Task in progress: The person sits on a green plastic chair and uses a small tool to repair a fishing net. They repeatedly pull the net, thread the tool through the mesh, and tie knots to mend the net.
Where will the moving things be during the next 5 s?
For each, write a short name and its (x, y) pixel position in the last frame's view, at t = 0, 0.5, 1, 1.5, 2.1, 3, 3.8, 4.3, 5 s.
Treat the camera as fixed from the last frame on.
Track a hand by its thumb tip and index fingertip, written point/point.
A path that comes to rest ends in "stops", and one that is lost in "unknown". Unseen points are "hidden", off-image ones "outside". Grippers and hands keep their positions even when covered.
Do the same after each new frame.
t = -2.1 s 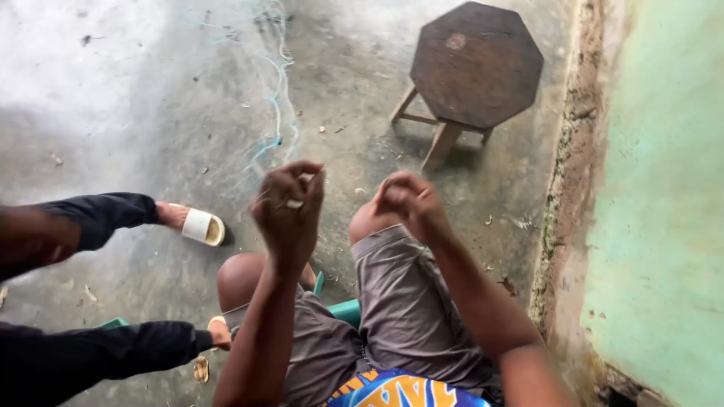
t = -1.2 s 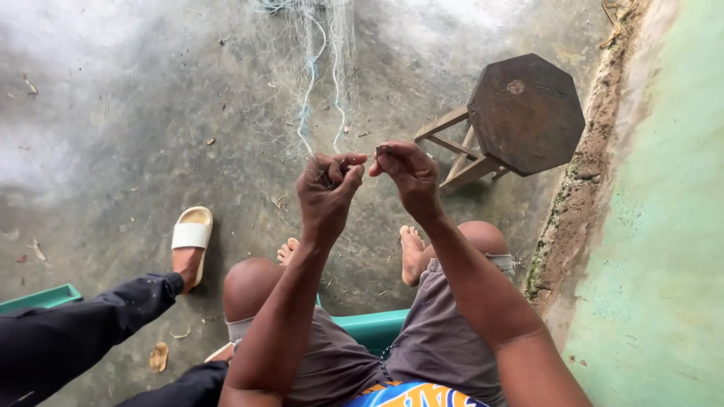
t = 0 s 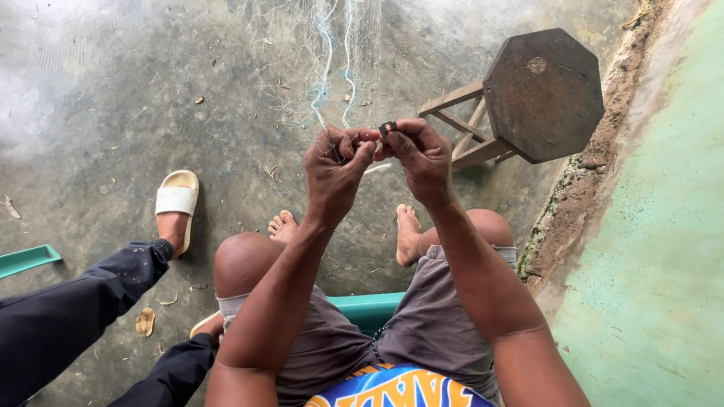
fishing net with pale blue rope and sinkers: (334, 79) (324, 84) (339, 49) (340, 25) (346, 25) (339, 121) (333, 246) (335, 162) (354, 147)
white netting needle: (378, 168) (375, 162) (402, 162) (696, 100) (555, 86) (542, 99) stops
razor blade: (388, 129) (384, 130) (512, 103) outside (586, 63) (525, 117) stops
left hand: (375, 142)/(350, 157) (376, 143)/(349, 155) (313, 130)/(291, 146) (293, 128)/(275, 139) (299, 121)/(281, 132) (279, 244)/(290, 250) outside (159, 283)/(164, 282) (192, 262)/(197, 252)
right hand: (390, 131)/(389, 127) (387, 138)/(384, 134) (518, 114)/(510, 110) outside (592, 59)/(590, 61) (357, 240)/(348, 239) (386, 193)/(313, 215) (538, 210)/(517, 203) (539, 221)/(522, 213)

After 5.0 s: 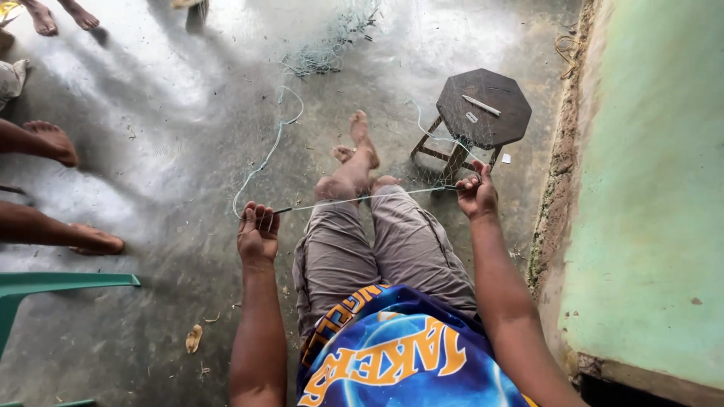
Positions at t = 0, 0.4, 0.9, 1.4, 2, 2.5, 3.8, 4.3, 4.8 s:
fishing net with pale blue rope and sinkers: (345, 119) (319, 126) (336, 155) (342, 157) (345, 158) (353, 160) (352, 156) (363, 166) (351, 172)
left hand: (247, 210)/(250, 204) (220, 210)/(218, 199) (261, 222)/(259, 217) (243, 217)/(241, 212) (238, 213)/(240, 211) (279, 204)/(277, 203) (319, 203)/(323, 197) (349, 204)/(349, 200) (342, 206)/(343, 204)
right hand: (489, 164)/(475, 161) (541, 155)/(527, 150) (550, 161)/(535, 160) (512, 164)/(497, 163) (499, 168)/(483, 167) (450, 186)/(450, 183) (418, 189)/(413, 183) (427, 187)/(422, 190) (400, 202)/(394, 195)

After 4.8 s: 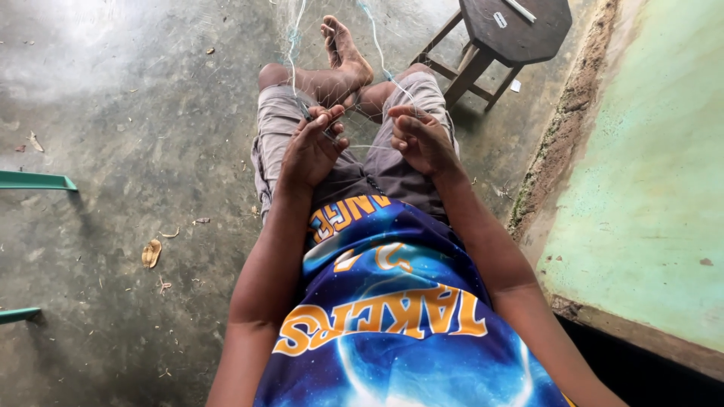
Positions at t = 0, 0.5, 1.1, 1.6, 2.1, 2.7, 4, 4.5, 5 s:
fishing net with pale blue rope and sinkers: (339, 70) (339, 65) (340, 41) (330, 41) outside outside outside outside outside
left hand: (324, 117)/(325, 115) (317, 112)/(318, 109) (315, 108)/(318, 104) (319, 111)/(323, 102) (304, 125)/(290, 110) (284, 134)/(265, 133) (266, 104)/(245, 102) unknown
right hand: (399, 121)/(391, 110) (401, 112)/(395, 109) (406, 106)/(398, 102) (411, 103)/(402, 98) (356, 77)/(349, 77) outside (472, 15)/(473, 11) (336, 102)/(332, 98) (475, 39)/(482, 30)

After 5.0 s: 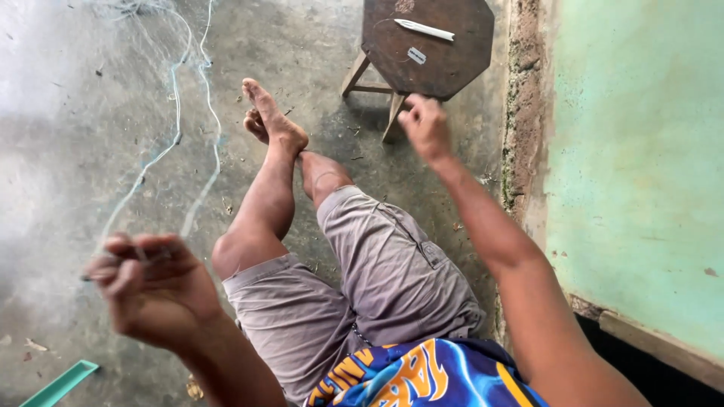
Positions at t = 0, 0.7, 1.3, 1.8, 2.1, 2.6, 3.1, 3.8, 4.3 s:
fishing net with pale blue rope and sinkers: (187, 113) (183, 162) (197, 193) (232, 195) (238, 195) (210, 216) (198, 239) (205, 236) (191, 232)
razor blade: (416, 55) (417, 81) (381, 135) (341, 197) (350, 199) (319, 223) hidden hidden hidden
left hand: (140, 263)/(112, 269) (210, 292)/(193, 288) (240, 280)/(228, 284) (245, 258)/(239, 268) (247, 246)/(243, 260) (222, 268)/(220, 284) (208, 303)/(211, 316) (216, 310)/(214, 320) (202, 311)/(204, 321)
right hand: (400, 115)/(403, 102) (408, 103)/(423, 71) (364, 144)/(357, 144) (342, 192)/(334, 195) (349, 192)/(342, 196) (324, 218)/(315, 223) (301, 225)/(292, 230) (301, 228)/(295, 234) (301, 232)/(296, 237)

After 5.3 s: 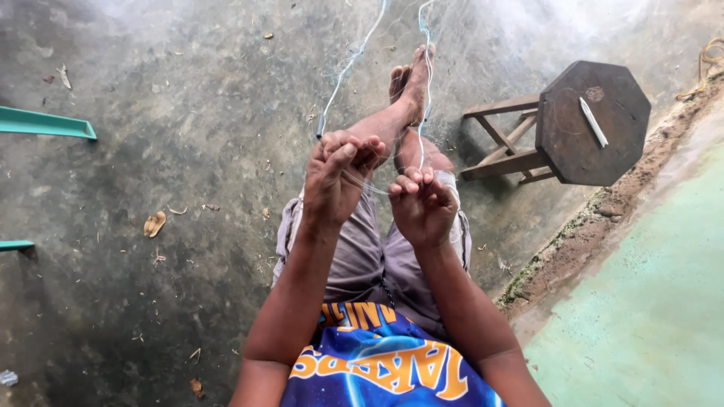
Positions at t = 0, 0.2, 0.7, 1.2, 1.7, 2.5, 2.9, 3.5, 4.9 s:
fishing net with pale blue rope and sinkers: (382, 96) (381, 92) (374, 96) (343, 113) (328, 102) (326, 98) (336, 97) (345, 99) (420, 133)
razor blade: hidden hidden hidden (397, 162) (346, 162) (345, 162) (345, 164) hidden hidden
left hand: (352, 148)/(343, 155) (349, 150)/(353, 147) (350, 161)/(335, 173) (322, 175)/(308, 189) (321, 160)/(316, 171) (329, 155)/(327, 167) (334, 154)/(334, 165) (334, 152)/(333, 162) (405, 184)/(395, 164)
right hand: (435, 183)/(430, 183) (432, 182)/(427, 181) (431, 182)/(426, 182) (403, 167)/(403, 164) (347, 166)/(347, 154) (347, 162)/(345, 160) (349, 162)/(342, 162) (420, 154)/(417, 150) (480, 196)/(480, 192)

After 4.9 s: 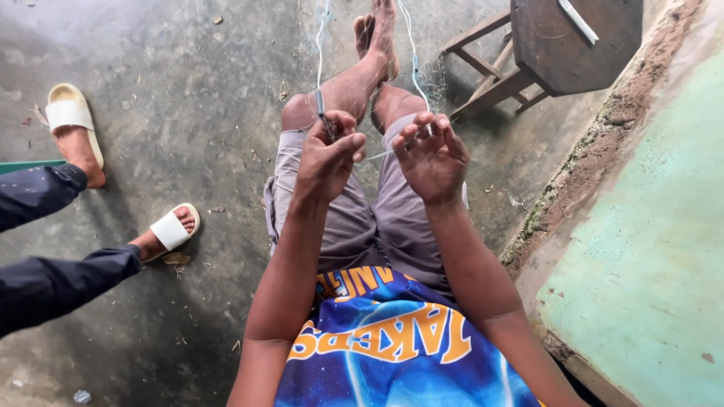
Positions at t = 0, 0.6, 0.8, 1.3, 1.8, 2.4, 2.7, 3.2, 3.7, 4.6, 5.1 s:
fishing net with pale blue rope and sinkers: (365, 77) (378, 51) (380, 52) (363, 60) (346, 57) (325, 56) (331, 56) (330, 58) (328, 49) (324, 50) (330, 37)
razor blade: hidden (432, 149) (430, 143) (414, 127) (405, 118) (370, 117) (373, 115) (372, 115) (364, 115) (360, 113) hidden
left hand: (362, 135)/(348, 117) (347, 123)/(353, 124) (343, 117)/(350, 117) (362, 131)/(342, 124) (359, 122)/(338, 122) (362, 123)/(340, 125) (367, 125)/(346, 127) (367, 124)/(347, 127) (366, 125)/(345, 127) (367, 125)/(345, 127) (332, 123)/(322, 122)
right hand: (447, 130)/(445, 126) (449, 151)/(448, 145) (446, 142)/(443, 136) (427, 130)/(423, 124) (410, 119)/(406, 117) (374, 123)/(381, 118) (375, 121)/(381, 118) (375, 121)/(381, 118) (370, 118)/(375, 117) (366, 117)/(371, 115) (395, 110)/(389, 107)

